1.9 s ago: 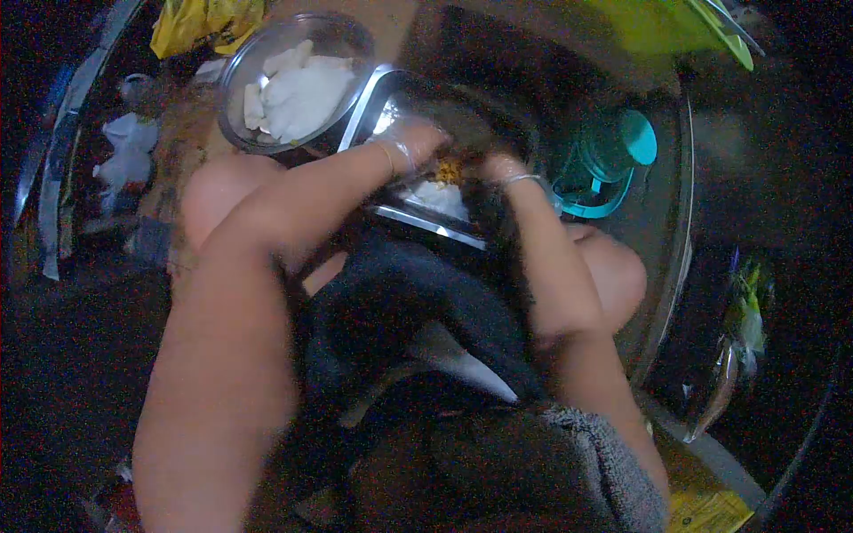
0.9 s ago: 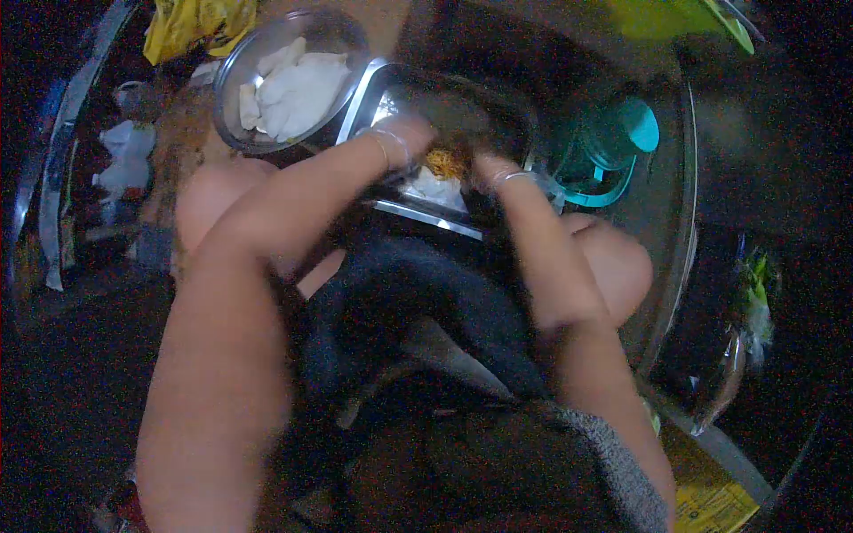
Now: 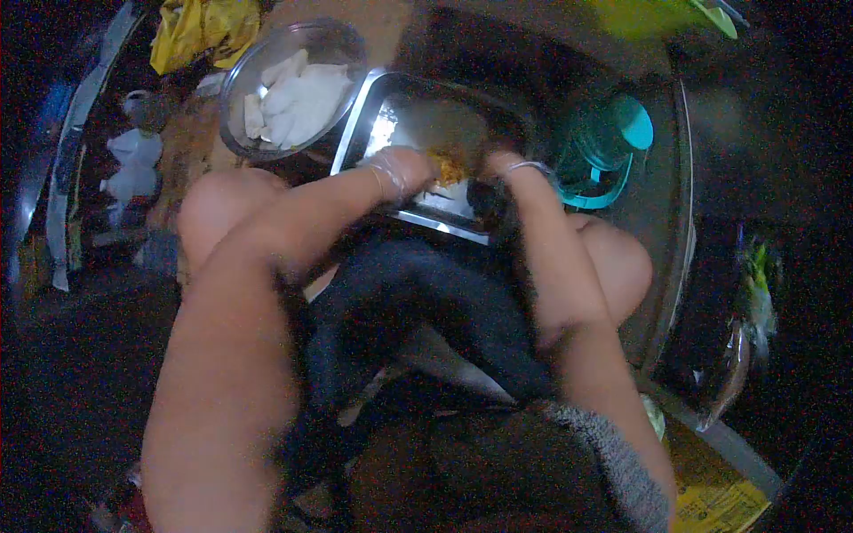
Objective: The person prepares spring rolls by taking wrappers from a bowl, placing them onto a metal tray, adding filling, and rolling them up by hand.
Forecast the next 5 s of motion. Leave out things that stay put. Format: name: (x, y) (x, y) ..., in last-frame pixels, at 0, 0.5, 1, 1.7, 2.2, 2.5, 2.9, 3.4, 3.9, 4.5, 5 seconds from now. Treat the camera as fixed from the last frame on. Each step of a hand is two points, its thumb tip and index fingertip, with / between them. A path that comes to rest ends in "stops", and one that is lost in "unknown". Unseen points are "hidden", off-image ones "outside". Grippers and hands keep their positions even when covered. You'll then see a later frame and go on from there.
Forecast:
spring roll with orange filling: (449, 167) (436, 169) (432, 168) (442, 172) (442, 171) (436, 163) (446, 161) (450, 149) (452, 151) (451, 162) (456, 163)
left hand: (417, 180)/(417, 175) (398, 155)/(398, 153) (418, 151)/(421, 136) (427, 155)/(436, 151) (430, 167)/(435, 162) (424, 188)/(422, 182) (427, 165)/(425, 161) (438, 146)/(433, 142) (435, 161)/(432, 160) stops
right hand: (459, 136)/(466, 121) (459, 169)/(466, 156) (437, 180)/(444, 143) (452, 173)/(453, 154) (438, 180)/(446, 152) (449, 173)/(463, 158) (437, 182)/(448, 149) (442, 140)/(447, 121) (446, 134)/(453, 116) (446, 164)/(453, 138) (452, 159)/(455, 137)

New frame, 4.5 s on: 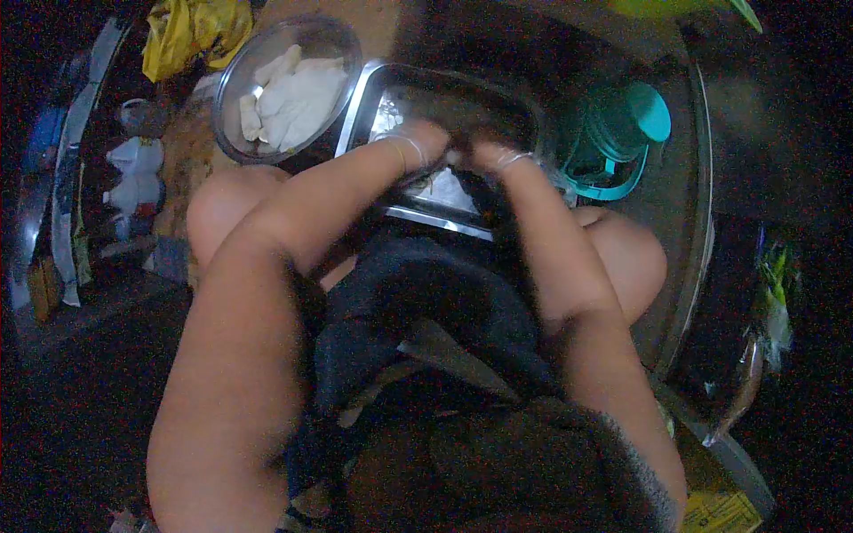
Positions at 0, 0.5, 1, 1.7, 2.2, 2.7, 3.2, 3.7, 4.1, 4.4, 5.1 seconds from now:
spring roll with orange filling: (453, 155) (459, 156) (456, 150) (464, 153) (464, 155) (461, 157) (454, 152) (428, 143) (429, 145) (431, 149) (438, 141)
left hand: (438, 152)/(433, 149) (440, 150)/(437, 149) (435, 149)/(432, 145) (450, 149)/(452, 140) (439, 155)/(438, 152) (438, 154)/(437, 151) (445, 156)/(439, 150) (393, 125)/(389, 121) (414, 135)/(391, 134) (416, 142)/(406, 140) (431, 137)/(424, 133)
right hand: (447, 157)/(455, 129) (456, 151)/(458, 127) (456, 154)/(458, 119) (475, 149)/(484, 135) (475, 157)/(479, 153) (475, 143)/(480, 135) (459, 157)/(470, 149) (453, 151)/(452, 152) (454, 146)/(449, 146) (458, 161)/(451, 151) (461, 161)/(443, 134)

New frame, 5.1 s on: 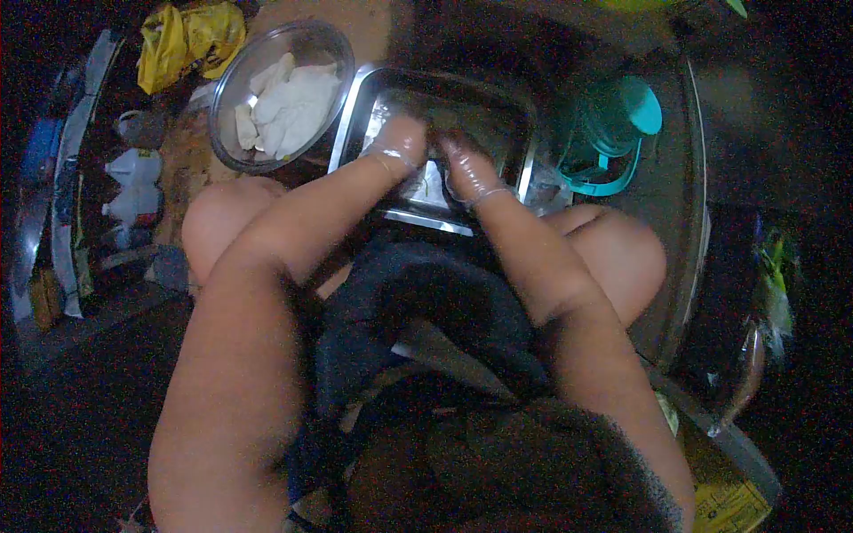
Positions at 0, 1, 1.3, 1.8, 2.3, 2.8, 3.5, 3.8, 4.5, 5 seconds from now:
spring roll with orange filling: (432, 144) (446, 145) (440, 141) (442, 142) (440, 148) (444, 141) (446, 140) (449, 139) (455, 123) (441, 117)
left hand: (424, 140)/(418, 137) (420, 139)/(419, 139) (421, 128)/(416, 125) (421, 143)/(420, 142) (420, 145)/(422, 139) (422, 135)/(411, 136) (435, 137)/(422, 131) (441, 143)/(442, 127) (435, 123)/(443, 111) (428, 104)/(435, 112)
right hand: (455, 163)/(436, 137) (450, 160)/(464, 158) (451, 158)/(459, 150) (447, 144)/(452, 132) (441, 131)/(448, 107) (446, 141)/(449, 106) (444, 144)/(455, 114) (447, 136)/(451, 107) (459, 111)/(465, 90) (453, 132)/(446, 104)

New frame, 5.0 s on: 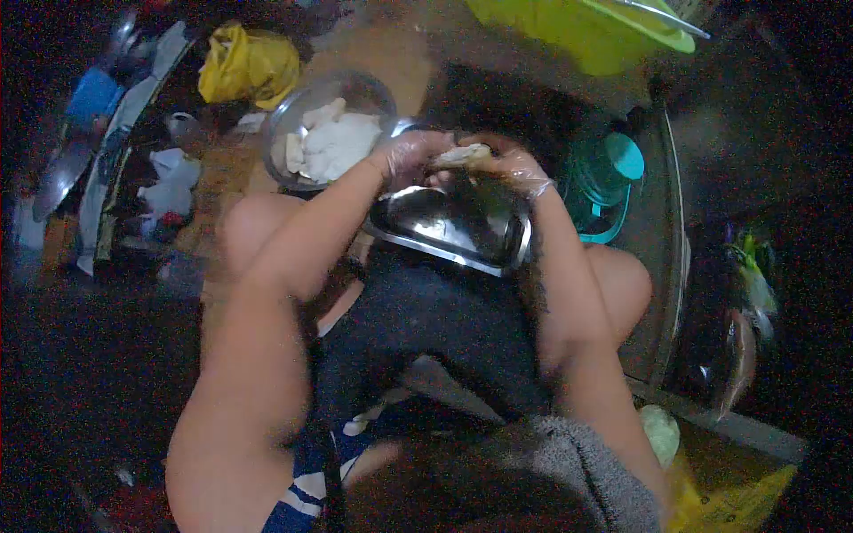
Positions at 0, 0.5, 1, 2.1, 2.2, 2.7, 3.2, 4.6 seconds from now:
spring roll with orange filling: (461, 156) (488, 198) (446, 149) hidden hidden hidden hidden hidden
stack of white wrappers: (340, 144) (340, 144) (340, 144) (340, 144) (340, 144) (331, 158) (390, 110) (476, 144)
left hand: (454, 142)/(457, 152) (479, 206)/(469, 202) (453, 165)/(441, 150) (292, 108)/(282, 113) (311, 134)/(299, 133) (316, 135)/(309, 138) (356, 67)/(356, 69) (469, 114)/(456, 117)
right hand: (469, 167)/(465, 148) (490, 208)/(484, 190) (487, 156)/(491, 139) (478, 201)/(477, 182) (468, 192)/(467, 171) (466, 185)/(466, 177) (473, 154)/(455, 174) (513, 151)/(508, 137)

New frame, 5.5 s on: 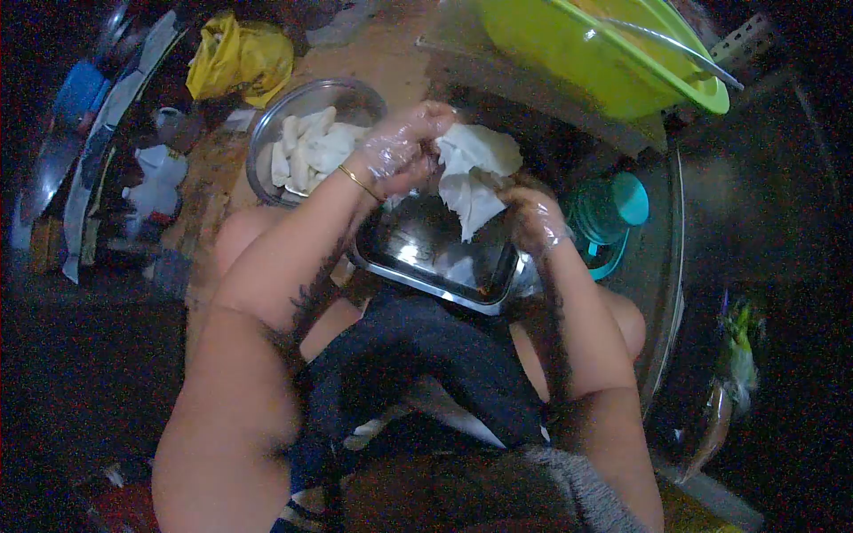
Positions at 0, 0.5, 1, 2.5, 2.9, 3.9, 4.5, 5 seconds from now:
stack of white wrappers: (473, 167) (446, 120) (336, 73) (405, 126) (386, 112) (341, 108) (331, 140) (331, 140)
thin white wrapper: hidden (508, 172) (517, 161) hidden (406, 231) stops
thin white wrapper: hidden hidden hidden hidden (441, 155) (528, 143) (460, 186) (465, 159)
left hand: (450, 121)/(458, 114) (396, 78)/(412, 73) (315, 47)/(324, 38) (364, 81)/(382, 70) (325, 71)/(337, 57) (285, 64)/(297, 52) (426, 170)/(424, 111) (447, 146)/(440, 130)
right hand: (502, 206)/(494, 190) (557, 171)/(534, 146) (575, 158)/(541, 132) (460, 164)/(439, 170) (481, 176)/(479, 171) (559, 136)/(549, 117) (484, 182)/(470, 158) (505, 152)/(510, 134)

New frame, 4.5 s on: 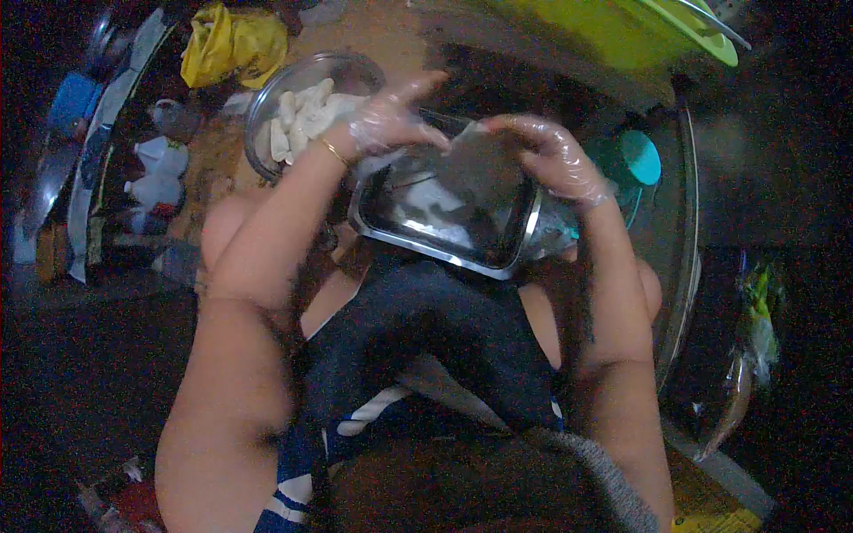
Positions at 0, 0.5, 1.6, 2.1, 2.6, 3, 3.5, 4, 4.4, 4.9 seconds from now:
thin white wrapper: (440, 205) (440, 205) (434, 197) (459, 178) (454, 217) stops
thin white wrapper: (480, 157) (479, 132) (416, 135) (576, 161) (505, 174) (496, 152) (493, 153) (490, 129) (464, 191) (451, 198)
left hand: (443, 142)/(439, 84) (464, 119)/(456, 103) (438, 83)/(431, 91) (424, 157)/(411, 154) (478, 172)/(482, 150) (463, 140)/(460, 143) (473, 146)/(470, 106) (449, 118)/(459, 113) (442, 162)/(428, 159) (432, 173)/(423, 153)
right hand: (504, 154)/(490, 131) (517, 126)/(521, 109) (459, 196)/(457, 185) (588, 162)/(591, 159) (557, 162)/(539, 159) (526, 141)/(504, 132) (506, 148)/(501, 132) (523, 153)/(526, 130) (496, 187)/(500, 173) (471, 193)/(475, 160)

